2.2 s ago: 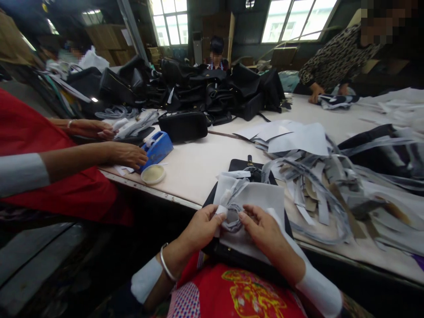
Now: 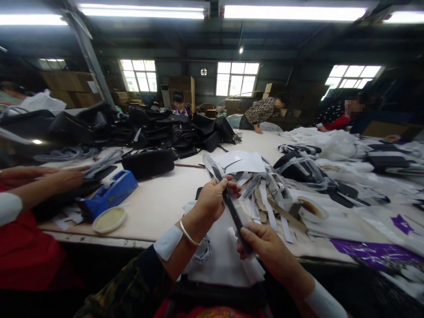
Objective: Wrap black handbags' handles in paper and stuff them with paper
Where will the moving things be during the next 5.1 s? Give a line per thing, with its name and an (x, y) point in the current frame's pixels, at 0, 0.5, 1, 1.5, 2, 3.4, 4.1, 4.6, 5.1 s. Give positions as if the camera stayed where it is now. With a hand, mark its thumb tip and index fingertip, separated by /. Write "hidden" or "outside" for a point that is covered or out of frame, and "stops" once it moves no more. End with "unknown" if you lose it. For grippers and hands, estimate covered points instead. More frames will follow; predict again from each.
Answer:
long paper-wrapped strap: (231, 208) (234, 209) (238, 212) (241, 211) (221, 199) (232, 214) (224, 213) (220, 210) (225, 213)
left hand: (229, 180)/(229, 178) (230, 171)/(235, 180) (226, 147)/(226, 150) (237, 163)/(234, 170) (235, 213)/(231, 221) (232, 232)/(225, 242) (224, 231)/(226, 245) (224, 231)/(223, 246) (230, 238)/(221, 252)
right hand: (238, 228)/(239, 245) (241, 228)/(245, 244) (278, 284)/(280, 301) (271, 274)/(270, 291) (236, 232)/(238, 243) (238, 234)/(236, 243) (224, 234)/(230, 245) (227, 240)/(234, 251) (227, 236)/(232, 249)

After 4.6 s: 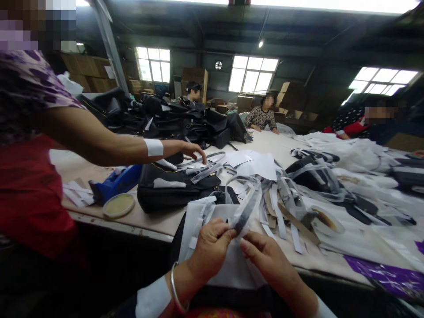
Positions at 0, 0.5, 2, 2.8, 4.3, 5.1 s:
long paper-wrapped strap: (244, 214) (248, 218) (244, 224) (239, 228) (233, 225) (229, 223)
left hand: (236, 233)/(233, 249) (242, 241)/(231, 254) (238, 253)/(237, 268) (241, 258)/(242, 269) (236, 243)/(235, 252) (231, 227)/(241, 235)
right hand: (239, 243)/(245, 255) (238, 238)/(242, 251) (246, 235)/(246, 249) (246, 234)/(253, 251) (243, 219)/(244, 236) (236, 238)/(234, 247)

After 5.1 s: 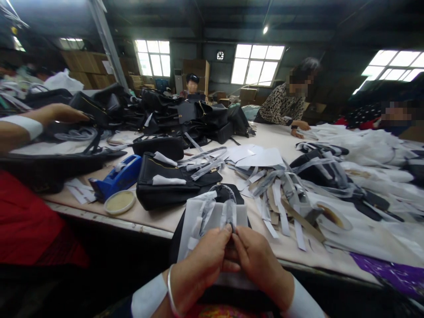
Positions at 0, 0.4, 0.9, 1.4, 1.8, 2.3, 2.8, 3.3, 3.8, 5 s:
long paper-wrapped strap: (229, 221) (228, 227) (226, 227) (230, 231) (229, 231) (230, 226) (231, 222) stops
white foam wrap roll: hidden (243, 242) (250, 272) (241, 254) (238, 246) (236, 249) (237, 248) (237, 247) (237, 247) (233, 252)
white paper strip with brown backing: hidden hidden hidden hidden hidden hidden (284, 212) (297, 241) (277, 260) (277, 271)
left hand: (231, 225)/(241, 234) (231, 224)/(233, 236) (228, 227)/(230, 240) (230, 243)/(235, 251) (241, 249)/(241, 248) (241, 244)/(241, 245) (242, 244)/(241, 241) (241, 244)/(242, 236) (240, 246)/(242, 237) (239, 248)/(242, 250)
right hand: (236, 236)/(234, 246) (245, 251)/(249, 250) (254, 301)/(257, 293) (235, 255)/(233, 261) (233, 253)/(233, 268) (271, 252)/(264, 248) (292, 215)/(293, 207) (281, 213)/(279, 215) (265, 227)/(268, 234) (256, 242)/(251, 243)

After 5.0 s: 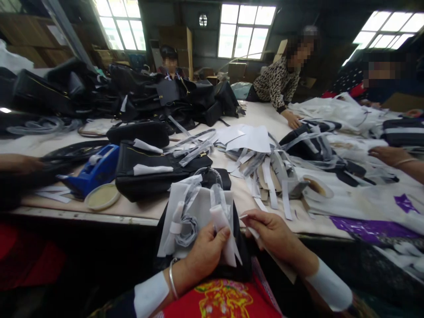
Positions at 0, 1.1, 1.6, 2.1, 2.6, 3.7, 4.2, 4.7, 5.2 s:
long paper-wrapped strap: (217, 205) hidden hidden (215, 210) (217, 215) (215, 218) (216, 213) stops
white foam wrap roll: (223, 232) hidden (224, 219) (225, 224) (229, 233) (226, 243) (225, 251) stops
white paper strip with brown backing: (265, 243) hidden hidden hidden (236, 219) (214, 217) (213, 227) (212, 227) (218, 225)

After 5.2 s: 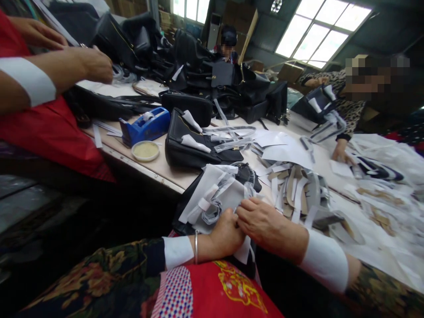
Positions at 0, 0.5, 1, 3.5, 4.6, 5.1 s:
white foam wrap roll: (244, 243) (247, 234) (245, 233) (245, 228) (251, 233) (249, 231)
left hand: (245, 225)/(244, 230) (249, 231)/(244, 237) (251, 224)/(249, 233) (255, 221)/(252, 228) (249, 225)/(250, 232) (251, 225)/(251, 231)
right hand: (240, 223)/(243, 227) (263, 235)/(247, 222) (278, 234)/(269, 228) (336, 220)/(335, 227) (252, 220)/(258, 230) (259, 227)/(255, 229)

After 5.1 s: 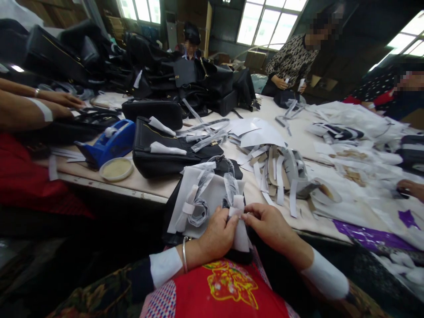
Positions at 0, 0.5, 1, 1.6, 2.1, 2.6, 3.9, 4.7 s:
black handbag with white paper cover: (209, 208) (209, 208) (209, 208) (209, 208) (209, 208) (209, 208) (213, 217) (214, 209)
long paper-wrapped strap: (231, 196) (231, 196) (233, 197) (233, 201) (243, 209) stops
left hand: (235, 216)/(238, 222) (241, 219)/(243, 220) (240, 219)/(243, 222) (243, 221)/(238, 211) (239, 211)/(240, 210) unknown
right hand: (244, 215)/(242, 218) (244, 212)/(236, 214) (243, 217)/(245, 227) (243, 226)/(237, 220) (248, 212)/(244, 213) (252, 211)/(246, 214) (261, 229)/(254, 231) (250, 236)/(232, 236)

